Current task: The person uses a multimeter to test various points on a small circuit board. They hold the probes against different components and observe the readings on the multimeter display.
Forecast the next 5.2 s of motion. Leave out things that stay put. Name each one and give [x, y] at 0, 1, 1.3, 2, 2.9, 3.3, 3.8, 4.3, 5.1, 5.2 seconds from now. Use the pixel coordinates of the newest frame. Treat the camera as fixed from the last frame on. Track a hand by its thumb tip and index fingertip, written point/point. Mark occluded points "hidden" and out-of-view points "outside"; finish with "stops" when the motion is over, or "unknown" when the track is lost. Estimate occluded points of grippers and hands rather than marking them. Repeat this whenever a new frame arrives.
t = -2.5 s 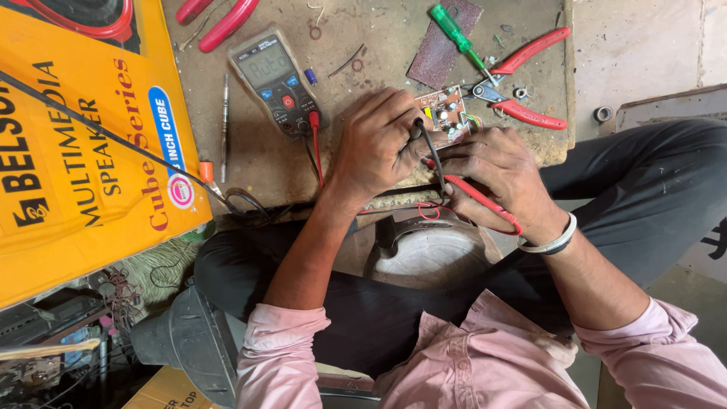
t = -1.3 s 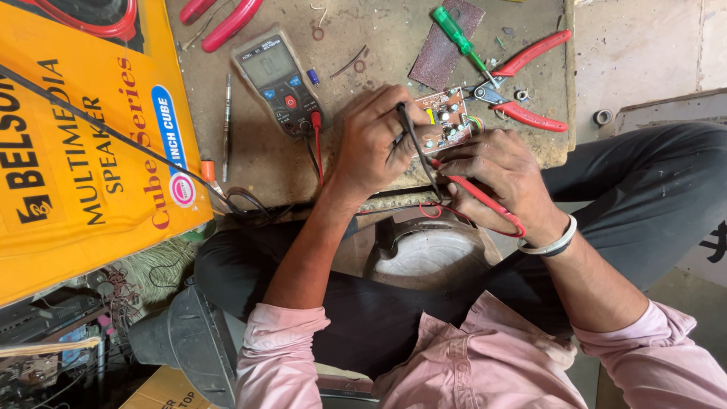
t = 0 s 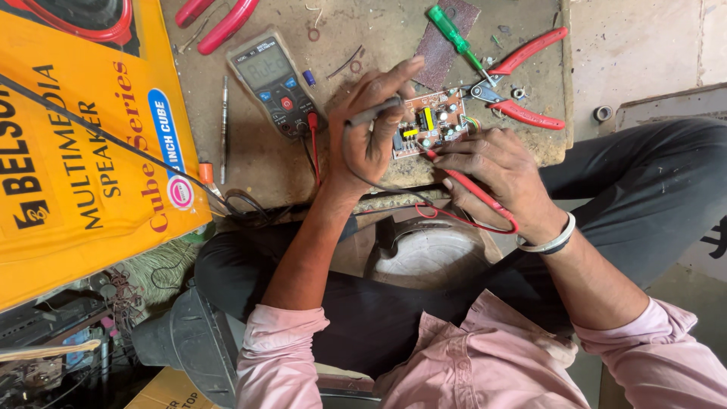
black multimeter probe: [376, 110] [399, 115] [387, 108] [392, 105] [396, 101] [323, 158] [200, 275] [219, 239] [406, 96] [406, 96]
red multimeter probe: [463, 182] [461, 179] [471, 185] [460, 186] [461, 187] [409, 225] [319, 302] [347, 282] [464, 189] [461, 189]
small circuit board: [431, 123] [431, 123] [431, 123] [431, 123] [434, 122] [385, 161] [264, 254] [289, 224] [454, 113] [452, 114]
left hand: [406, 107]/[418, 61] [430, 110]/[440, 70] [416, 112]/[429, 70] [422, 107]/[435, 67] [422, 107]/[438, 67] [348, 142]/[364, 120] [218, 260]/[224, 228] [241, 216]/[250, 188] [441, 93]/[453, 59] [438, 94]/[451, 61]
right hand: [448, 187]/[441, 164] [449, 184]/[442, 160] [454, 179]/[454, 161] [443, 184]/[437, 158] [445, 187]/[438, 163] [393, 232]/[406, 208] [295, 306]/[271, 289] [323, 276]/[293, 255] [443, 179]/[440, 151] [441, 181]/[435, 152]

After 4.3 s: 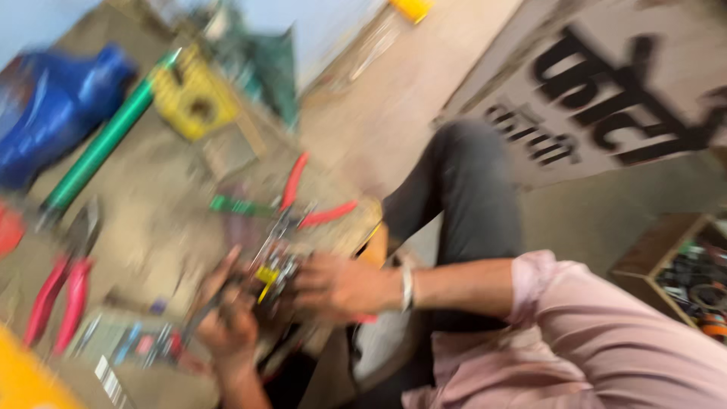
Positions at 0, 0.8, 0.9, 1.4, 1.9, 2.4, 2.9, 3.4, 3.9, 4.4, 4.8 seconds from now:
black multimeter probe: [209, 304] [344, 144] [343, 145] [340, 144] [340, 146] [340, 142] [341, 143] [340, 144] [339, 144] [335, 148] [335, 152]
red multimeter probe: [341, 318] [423, 213] [421, 213] [404, 220] [410, 223] [405, 225] [411, 224] [411, 223] [409, 221] [432, 221] [442, 207]
small circuit board: [273, 276] [390, 151] [388, 152] [384, 151] [381, 153] [384, 151] [383, 152] [382, 153] stops
left hand: [225, 280]/[232, 250] [373, 136]/[378, 103] [370, 139]/[378, 106] [365, 137]/[373, 104] [367, 140]/[373, 108] [364, 136]/[375, 103] [369, 135]/[375, 104] [367, 135]/[373, 109] [366, 134]/[372, 108] [364, 142]/[368, 112] [363, 145]/[369, 112]
right hand: [318, 316]/[284, 303] [404, 206]/[391, 183] [403, 208]/[388, 184] [386, 206]/[377, 181] [389, 201]/[383, 186] [385, 199]/[380, 182] [389, 201]/[382, 185] [389, 202]/[383, 188] [389, 200]/[383, 184] [408, 203]/[406, 192] [414, 190]/[412, 178]

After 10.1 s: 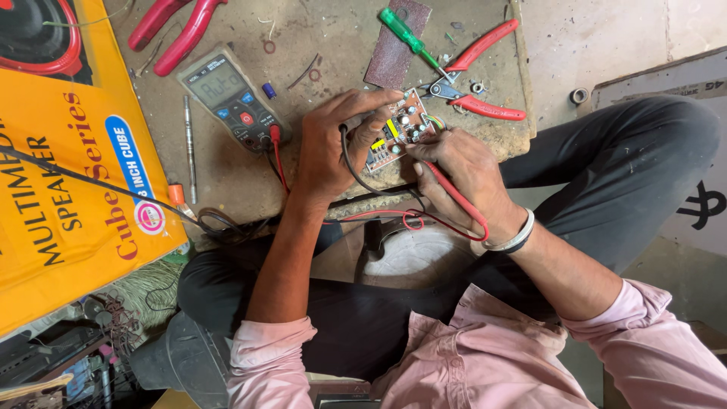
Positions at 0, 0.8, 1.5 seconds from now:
small circuit board: [399, 131] [410, 133] [426, 131]
left hand: [389, 114]/[395, 94] [390, 113]/[400, 97] [413, 115]/[415, 98]
right hand: [418, 170]/[416, 153] [417, 174]/[423, 156] [422, 171]/[436, 153]

